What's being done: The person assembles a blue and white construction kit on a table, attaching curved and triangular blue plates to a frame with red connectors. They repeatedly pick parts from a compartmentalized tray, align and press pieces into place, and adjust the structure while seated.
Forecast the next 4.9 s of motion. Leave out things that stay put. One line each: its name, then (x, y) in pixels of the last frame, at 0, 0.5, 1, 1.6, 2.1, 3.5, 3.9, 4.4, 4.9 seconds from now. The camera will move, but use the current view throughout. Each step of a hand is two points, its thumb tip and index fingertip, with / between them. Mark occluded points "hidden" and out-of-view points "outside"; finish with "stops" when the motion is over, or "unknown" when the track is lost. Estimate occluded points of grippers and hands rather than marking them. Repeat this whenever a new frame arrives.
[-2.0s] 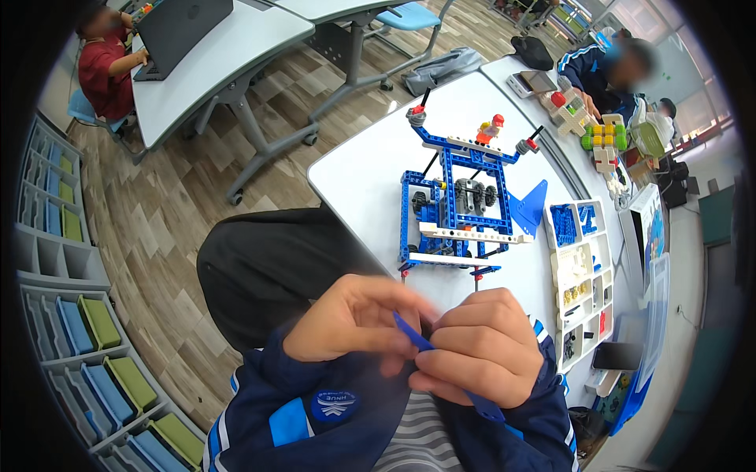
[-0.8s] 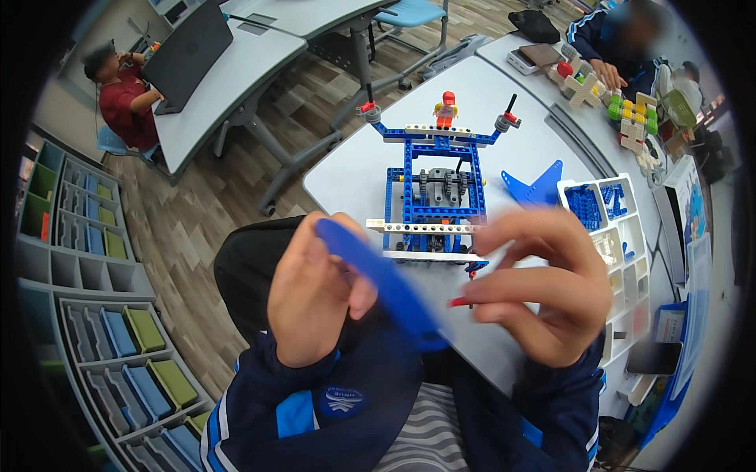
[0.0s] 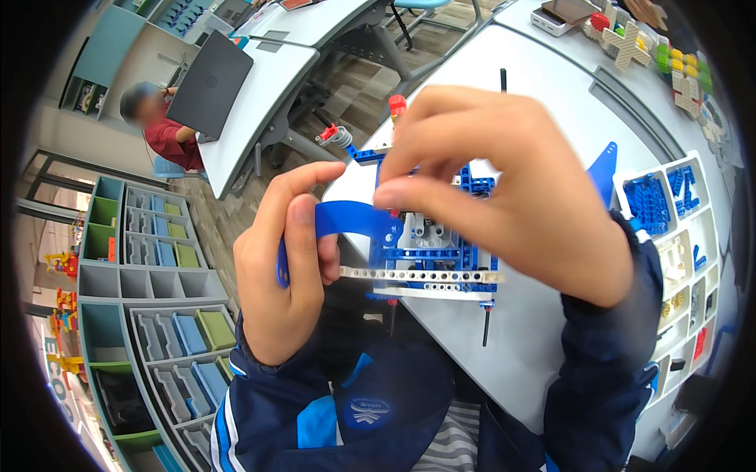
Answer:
blue and white construction model: (435, 236) (435, 236) (435, 236) (382, 203) (385, 192) (386, 174) (384, 173) (383, 175) (383, 179)
curved blue plate: (331, 217) (339, 222) (326, 272) (330, 288) (321, 284) (320, 252) (323, 263) (311, 262) (300, 250)
red connector pin: (395, 214) (387, 238) (386, 234) hidden hidden (403, 227) (398, 234) stops
left hand: (303, 192)/(336, 171) (305, 208)/(329, 172) (364, 225)/(352, 219) (358, 234)/(338, 224) (366, 237)/(343, 237) (374, 245)/(357, 206) (387, 250)/(357, 194) (361, 261)/(340, 210) (350, 249)/(344, 215)
right hand: (401, 192)/(405, 184) (416, 237)/(413, 231) (405, 236)/(410, 231) (422, 253)/(425, 247) (418, 234)/(425, 228) (408, 221)/(407, 218) (410, 223)/(408, 218) stops

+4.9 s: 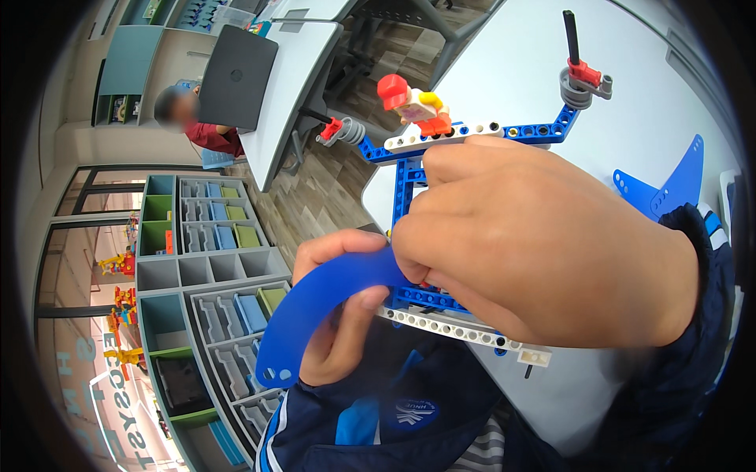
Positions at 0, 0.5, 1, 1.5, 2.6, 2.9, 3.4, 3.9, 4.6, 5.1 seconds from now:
blue and white construction model: (408, 206) (404, 207) (414, 219) (411, 225) (450, 238) (460, 232) (450, 226) (451, 240) (459, 244) (472, 241)
curved blue plate: (317, 293) (314, 279) (373, 223) (425, 173) (409, 191) (429, 181) (476, 300) (462, 322) (446, 286) (450, 286)
red connector pin: (425, 283) (424, 282) (411, 268) (415, 266) (438, 258) (443, 258) hidden hidden hidden hidden
left hand: (377, 285)/(368, 245) (391, 288)/(387, 250) (370, 259)/(361, 230) (383, 271)/(390, 244) (386, 260)/(408, 245) (396, 259)/(412, 250) (403, 264)/(410, 262) (409, 270)/(415, 268) (407, 270)/(418, 263) (414, 267)/(458, 236)
right hand: (444, 271)/(439, 271) (437, 276)/(431, 280) (440, 270)/(434, 266) (451, 269)/(435, 266) (461, 246)/(449, 231) (463, 252)/(444, 226) (490, 260)/(435, 264) (471, 389)/(436, 324) (476, 314)/(453, 271) (499, 286)/(463, 261)

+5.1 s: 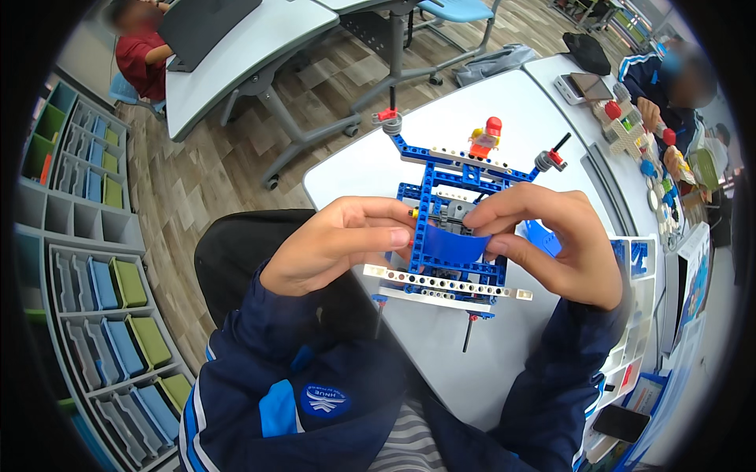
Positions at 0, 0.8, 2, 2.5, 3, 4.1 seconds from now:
blue and white construction model: (455, 224) (454, 226) (415, 217) (424, 240) (442, 256) (427, 290)
curved blue plate: (455, 248) (452, 249) (335, 186) (347, 217) (359, 249) (332, 275)
red connector pin: hidden hidden hidden hidden (399, 246) (393, 264)
red connector pin: hidden hidden (625, 356) (626, 357) (645, 348) hidden
left hand: (404, 236)/(426, 224) (391, 202)/(428, 214) (339, 194)/(367, 182) (358, 200)/(391, 208) (372, 219)/(391, 196) (395, 269)/(388, 246)
right hand: (491, 249)/(478, 227) (611, 353)/(604, 335) (626, 361)/(629, 356) (624, 352)/(625, 358) (641, 359)/(646, 354) (449, 276)/(456, 268)

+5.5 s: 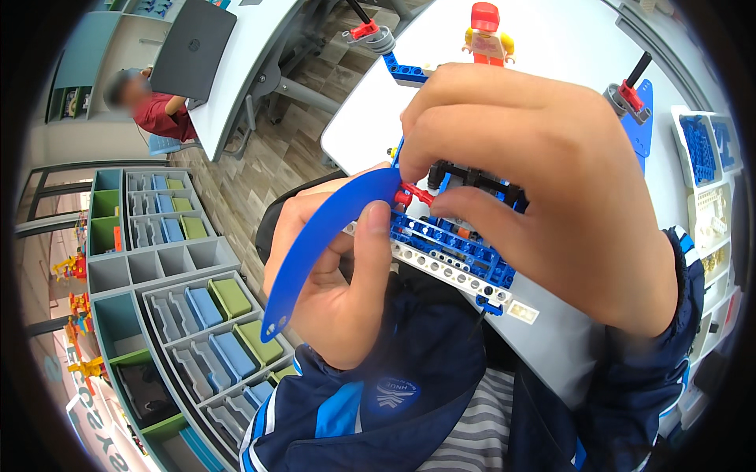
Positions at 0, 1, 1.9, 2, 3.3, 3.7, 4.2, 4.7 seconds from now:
blue and white construction model: (461, 201) (454, 208) (459, 187) (462, 184) (440, 208) (440, 208) (447, 204) (432, 230)
curved blue plate: (313, 234) (325, 253) (419, 244) (421, 243) (338, 276) (338, 276) (343, 224) (335, 217)
red connector pin: (402, 198) (409, 210) (399, 173) (402, 173) (368, 224) (368, 224) (401, 202) (400, 201)
red connector pin: (419, 195) (413, 184) hidden hidden (390, 413) (410, 299) (407, 190) (403, 188)
left hand: (377, 211)/(362, 189) (389, 216)/(366, 194) (367, 162)/(367, 141) (381, 162)/(377, 138) (423, 410)/(378, 390) (358, 364)/(328, 332) (384, 235)/(358, 178) (389, 205)/(365, 171)
right hand: (446, 194)/(442, 173) (435, 180)/(438, 168) (467, 166)/(461, 138) (474, 165)/(466, 139) (410, 416)/(404, 392) (475, 290)/(452, 269) (455, 212)/(458, 192) (444, 210)/(450, 188)

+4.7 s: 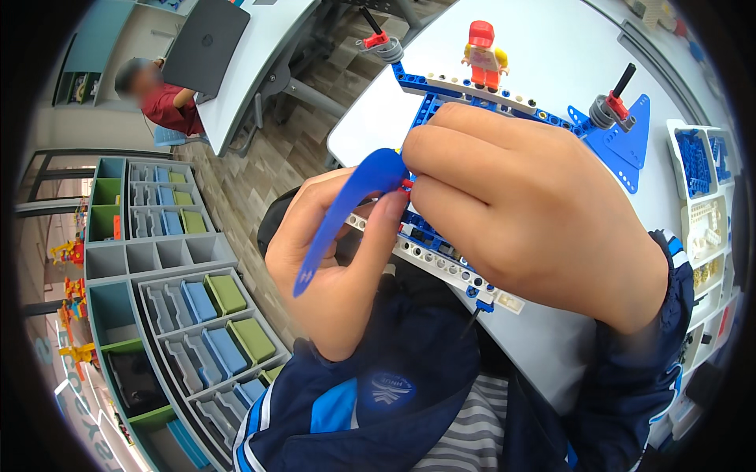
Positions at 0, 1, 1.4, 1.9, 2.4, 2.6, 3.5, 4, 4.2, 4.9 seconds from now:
blue and white construction model: (431, 224) (445, 225) (435, 237) (450, 230) (442, 240) (451, 251) (442, 223) (441, 235) (443, 238) (453, 216)
curved blue plate: (340, 210) (318, 229) (315, 231) (317, 227) (319, 237) (311, 243) (321, 237) (319, 247) (323, 246) (436, 214)
left hand: (392, 202)/(371, 169) (387, 208)/(365, 185) (388, 206)/(365, 186) (390, 201)/(366, 177) (388, 199)/(362, 184) (386, 204)/(357, 188) (390, 206)/(367, 188) (389, 201)/(368, 192) (387, 207)/(368, 201) (404, 239)/(427, 194)
right hand: (443, 206)/(449, 186) (434, 204)/(435, 179) (432, 201)/(440, 177) (439, 183)/(425, 158) unknown

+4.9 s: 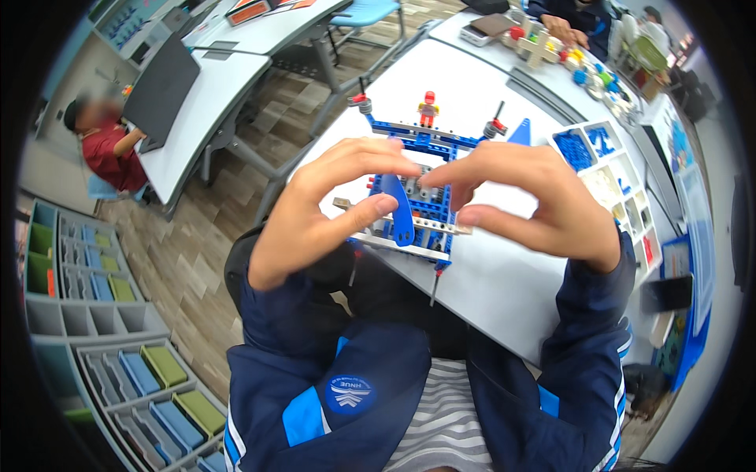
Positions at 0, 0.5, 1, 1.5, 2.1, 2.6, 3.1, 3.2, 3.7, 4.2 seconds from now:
blue and white construction model: (419, 189) (424, 200) (420, 206) (418, 201) (406, 190) (408, 183) (422, 211) (424, 216) (420, 222) (483, 256)
curved blue plate: (398, 206) (415, 171) (400, 170) (388, 168) (383, 176) (389, 167) (407, 198) (410, 204) (407, 213) (497, 272)
left hand: (393, 208)/(402, 180) (430, 179)/(430, 160) (432, 183)/(427, 169) (424, 183)/(416, 173) (364, 113)/(360, 117) (367, 132)/(380, 146) (356, 199)/(372, 196) (358, 210)/(372, 205) (358, 222)/(370, 208) (447, 280)/(452, 263)
right hand: (468, 221)/(439, 184) (603, 276)/(603, 258) (619, 284)/(619, 276) (649, 257)/(651, 255) (648, 239)/(649, 237) (645, 241)/(649, 241) (641, 256)/(643, 250) (641, 248)/(642, 244) (643, 245)/(646, 244) (648, 242)/(651, 244)

